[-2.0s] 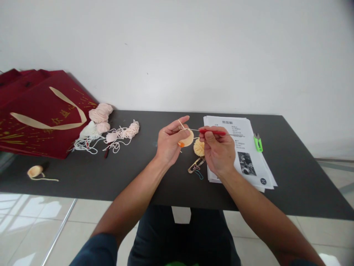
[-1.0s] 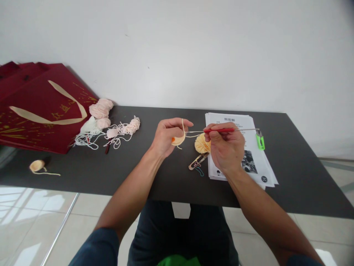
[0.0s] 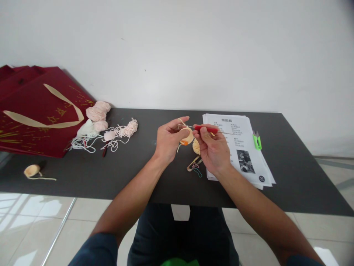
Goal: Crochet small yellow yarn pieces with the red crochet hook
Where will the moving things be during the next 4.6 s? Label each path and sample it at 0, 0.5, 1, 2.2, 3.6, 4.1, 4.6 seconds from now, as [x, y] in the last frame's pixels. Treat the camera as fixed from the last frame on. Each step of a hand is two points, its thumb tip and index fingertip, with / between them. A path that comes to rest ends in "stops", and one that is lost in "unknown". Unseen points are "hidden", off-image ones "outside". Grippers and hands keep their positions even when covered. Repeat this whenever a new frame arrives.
red crochet hook: [205, 129] [209, 129] [210, 127] [217, 131] [205, 142] [214, 137] [217, 134]
right hand: [202, 127]/[203, 127] [204, 128]/[207, 128] [204, 126]/[207, 127] [207, 130]/[213, 129] [196, 139]/[196, 135] [203, 134]/[206, 134] [206, 131]/[212, 131]

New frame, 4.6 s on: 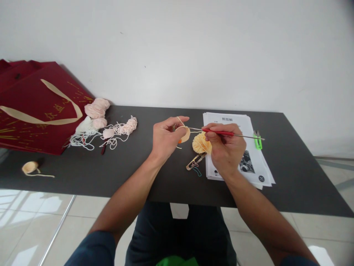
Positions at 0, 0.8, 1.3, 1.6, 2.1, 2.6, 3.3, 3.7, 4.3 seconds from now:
red crochet hook: [218, 132] [212, 126] [208, 127] [210, 127] [203, 141] [212, 128] [218, 125] [218, 128] [206, 127]
small yellow crochet piece with orange marker: [184, 134] [189, 136] [184, 136] [186, 133] [186, 134] [188, 135] [183, 134] [176, 137] [185, 132]
left hand: [186, 129]/[188, 120] [192, 132]/[191, 126] [190, 130]/[191, 123] [191, 127]/[187, 112] [192, 125]/[186, 113] [194, 129]/[190, 114] [189, 128]/[187, 111] [182, 133]/[190, 119] [190, 126]/[186, 112]
right hand: [206, 130]/[212, 130] [207, 126]/[210, 127] [204, 125]/[206, 123] [204, 125]/[204, 125] [195, 139]/[193, 132] [206, 127]/[209, 126] [214, 123]/[216, 125] [213, 126]/[215, 127] [205, 124]/[203, 126]

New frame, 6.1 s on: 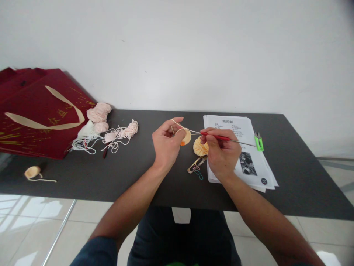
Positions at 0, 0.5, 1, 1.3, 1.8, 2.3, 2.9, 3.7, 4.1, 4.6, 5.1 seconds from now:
red crochet hook: [215, 136] [204, 143] [212, 132] [215, 137] [219, 134] [219, 136] [211, 129] [208, 131] [202, 144] [212, 131] [217, 130]
left hand: [186, 130]/[183, 119] [187, 127]/[181, 118] [190, 131]/[187, 116] [188, 131]/[184, 116] [186, 134]/[188, 120] [184, 136]/[188, 123] [190, 133]/[189, 126] [191, 131]/[188, 117] [190, 127]/[185, 114] stops
right hand: [206, 134]/[210, 134] [197, 142]/[196, 137] [204, 131]/[206, 130] [205, 135]/[208, 136] [208, 133]/[213, 133] [207, 136]/[213, 136] [207, 127]/[207, 129] [202, 130]/[203, 129] [195, 143]/[194, 137] [207, 129]/[209, 129] [212, 129]/[214, 129]

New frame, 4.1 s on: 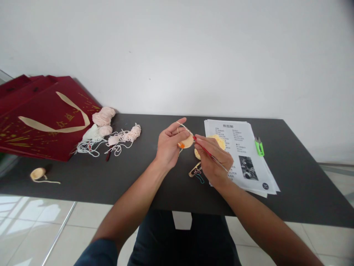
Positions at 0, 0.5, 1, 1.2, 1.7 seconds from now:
red crochet hook: [204, 149] [212, 136] [218, 135] stops
small yellow crochet piece with orange marker: [187, 141] [188, 142] [184, 142] [182, 144] [177, 146]
left hand: [191, 132]/[186, 119] [193, 137]/[189, 120] [189, 138]/[188, 120] [187, 140]/[190, 122] [183, 143]/[191, 131]
right hand: [196, 147]/[196, 141] [208, 134]/[210, 134] [212, 134]/[215, 134] stops

